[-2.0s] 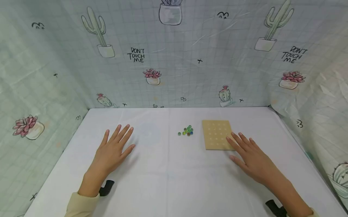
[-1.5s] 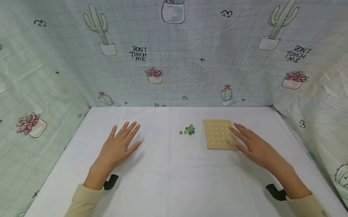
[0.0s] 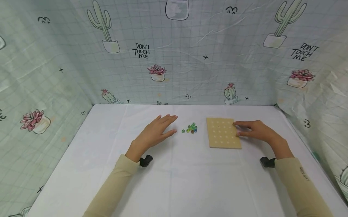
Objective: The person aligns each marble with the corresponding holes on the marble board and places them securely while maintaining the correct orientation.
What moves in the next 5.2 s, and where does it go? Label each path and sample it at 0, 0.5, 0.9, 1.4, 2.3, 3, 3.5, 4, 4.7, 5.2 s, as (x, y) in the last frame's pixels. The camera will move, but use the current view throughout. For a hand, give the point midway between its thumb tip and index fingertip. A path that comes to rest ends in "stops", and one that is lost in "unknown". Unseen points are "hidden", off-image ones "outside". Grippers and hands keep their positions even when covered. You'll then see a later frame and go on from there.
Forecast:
green glass marble: (183, 131) (183, 131) (183, 131) (183, 131) (183, 132) (191, 123) (199, 120) (209, 119) (212, 121) (213, 120)
left hand: (175, 125) (179, 128) (181, 129) (182, 131) (182, 131) (190, 124) (199, 121) (209, 120) (212, 121) (213, 121)

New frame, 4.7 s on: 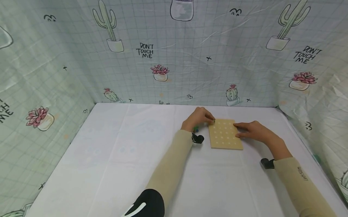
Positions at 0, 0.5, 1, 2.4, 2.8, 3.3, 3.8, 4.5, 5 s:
left hand: (214, 121) (215, 121) (214, 122) (190, 119) (185, 124) (187, 128) (188, 130) stops

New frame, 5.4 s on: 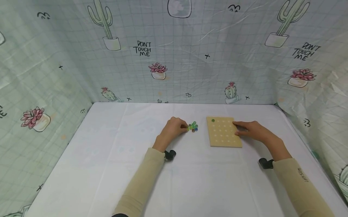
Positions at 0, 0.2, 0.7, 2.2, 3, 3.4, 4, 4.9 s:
yellow-green glass marble: (188, 128) (188, 126) (190, 123) (206, 120) (212, 118) (217, 118) (220, 119) (219, 120)
left hand: (187, 129) (187, 127) (188, 124) (205, 120) (211, 118) (217, 119) stops

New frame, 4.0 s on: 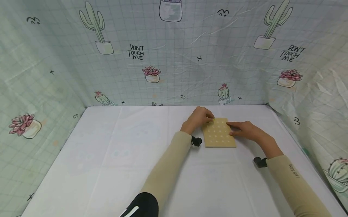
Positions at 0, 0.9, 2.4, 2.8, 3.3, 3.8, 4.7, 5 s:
left hand: (213, 120) (213, 120) (192, 116) (185, 119) (181, 123) (182, 126) stops

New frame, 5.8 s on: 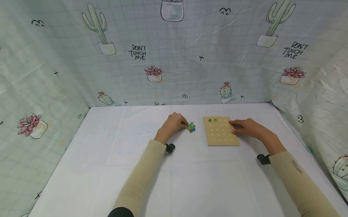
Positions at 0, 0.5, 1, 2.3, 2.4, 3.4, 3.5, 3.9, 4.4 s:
dark green glass marble: (188, 125) (187, 124) (188, 121) (197, 121) (197, 121) (208, 120) (208, 120) (211, 118) (215, 117)
left hand: (186, 126) (186, 125) (187, 121) (196, 122) (197, 122) (207, 122) (207, 122) (210, 119) (214, 117)

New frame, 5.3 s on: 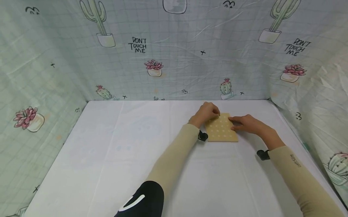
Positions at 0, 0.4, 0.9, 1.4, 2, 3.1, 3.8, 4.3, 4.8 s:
left hand: (219, 115) (219, 115) (220, 115) (220, 115) (220, 116) (201, 107) (190, 117) (187, 124) (188, 127)

